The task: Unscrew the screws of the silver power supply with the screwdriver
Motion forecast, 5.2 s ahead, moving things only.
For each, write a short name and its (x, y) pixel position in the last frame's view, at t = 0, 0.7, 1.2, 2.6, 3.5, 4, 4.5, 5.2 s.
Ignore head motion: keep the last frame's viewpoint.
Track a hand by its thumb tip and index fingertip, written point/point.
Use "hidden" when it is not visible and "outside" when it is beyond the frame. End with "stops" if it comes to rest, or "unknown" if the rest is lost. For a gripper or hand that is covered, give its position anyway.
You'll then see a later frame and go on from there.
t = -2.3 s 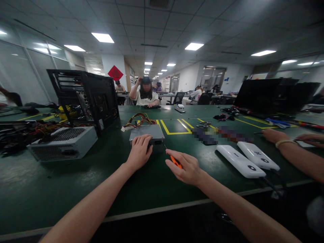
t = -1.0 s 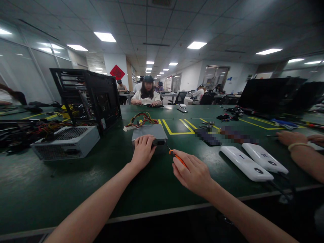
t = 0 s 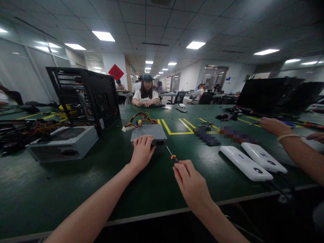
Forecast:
orange and black screwdriver: (174, 159) (175, 160) (175, 159) (176, 158) (175, 160) (175, 159) (174, 159) (168, 161)
left hand: (153, 146)/(155, 139) (153, 146)/(155, 140) (153, 146)/(155, 140) (154, 146)/(155, 140) (155, 152)/(160, 145) (153, 154)/(164, 146) (154, 152)/(165, 144) (155, 155)/(164, 147)
right hand: (178, 168)/(176, 167) (176, 165)/(176, 164) (179, 166)/(177, 160) (175, 166)/(178, 160) (179, 169)/(175, 161) (179, 169)/(176, 162) (178, 168)/(176, 162) (172, 170)/(169, 163)

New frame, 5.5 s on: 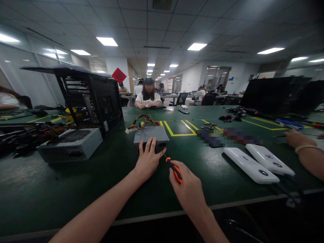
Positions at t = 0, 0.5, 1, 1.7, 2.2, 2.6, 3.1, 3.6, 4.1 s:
orange and black screwdriver: (170, 162) (170, 161) (179, 160) (177, 159) (176, 161) (179, 157) (176, 158) (176, 157) (178, 157)
right hand: (173, 170)/(170, 163) (175, 169)/(171, 162) (184, 168)/(181, 162) (183, 171)/(177, 161) (178, 170)/(179, 162) (181, 166)/(179, 158) (178, 169)/(176, 160) (180, 167)/(179, 161) (181, 166)/(181, 160)

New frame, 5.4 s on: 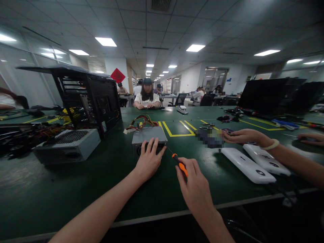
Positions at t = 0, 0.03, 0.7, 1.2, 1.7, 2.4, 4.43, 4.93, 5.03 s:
orange and black screwdriver: (176, 157) (176, 157) (177, 156) (176, 155) (177, 154) (177, 155) hidden (167, 133) (164, 137)
silver power supply with plain top: (149, 140) (149, 140) (149, 140) (149, 140) (149, 140) (149, 140) (151, 141) (144, 145) (138, 145)
left hand: (161, 157)/(166, 146) (161, 157)/(166, 146) (161, 157)/(166, 146) (161, 158)/(166, 146) (161, 157)/(166, 146) (161, 157)/(166, 146) (139, 141)/(140, 140) (130, 145)/(130, 142) (123, 148)/(125, 146)
right hand: (179, 167)/(179, 161) (179, 166)/(180, 161) (180, 162)/(179, 157) (179, 161)/(179, 156) stops

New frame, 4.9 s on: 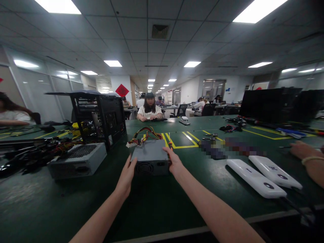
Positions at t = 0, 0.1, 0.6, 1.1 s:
orange and black screwdriver: (170, 145) (167, 149) (129, 150) (116, 157)
silver power supply with plain top: (150, 158) (144, 159) (114, 159) (111, 167)
left hand: (136, 159)/(136, 155) (130, 162)/(131, 159) (117, 171)/(115, 162) (115, 180)/(116, 166)
right hand: (164, 148)/(163, 149) (159, 148)/(158, 149) (120, 158)/(127, 155) (112, 170)/(120, 163)

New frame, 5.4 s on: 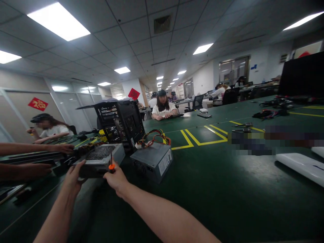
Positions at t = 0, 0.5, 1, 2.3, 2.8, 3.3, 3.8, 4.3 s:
orange and black screwdriver: (111, 166) (181, 141) (262, 171) hidden (127, 153) (147, 156) (285, 188) (263, 158)
silver power supply with plain top: (152, 162) (152, 162) (152, 162) (115, 154) (111, 165) stops
silver power supply with honeycomb top grille: (101, 160) (141, 123) (207, 154) (204, 156) stops
left hand: (87, 159)/(84, 162) (125, 125)/(121, 128) (196, 149)/(191, 150) (103, 160)/(100, 158) (96, 166)/(96, 165) (102, 182)/(104, 177) (114, 188)/(118, 186) (121, 184)/(120, 183)
right hand: (103, 175)/(108, 158) (160, 145)/(163, 120) (236, 170)/(231, 154) unknown

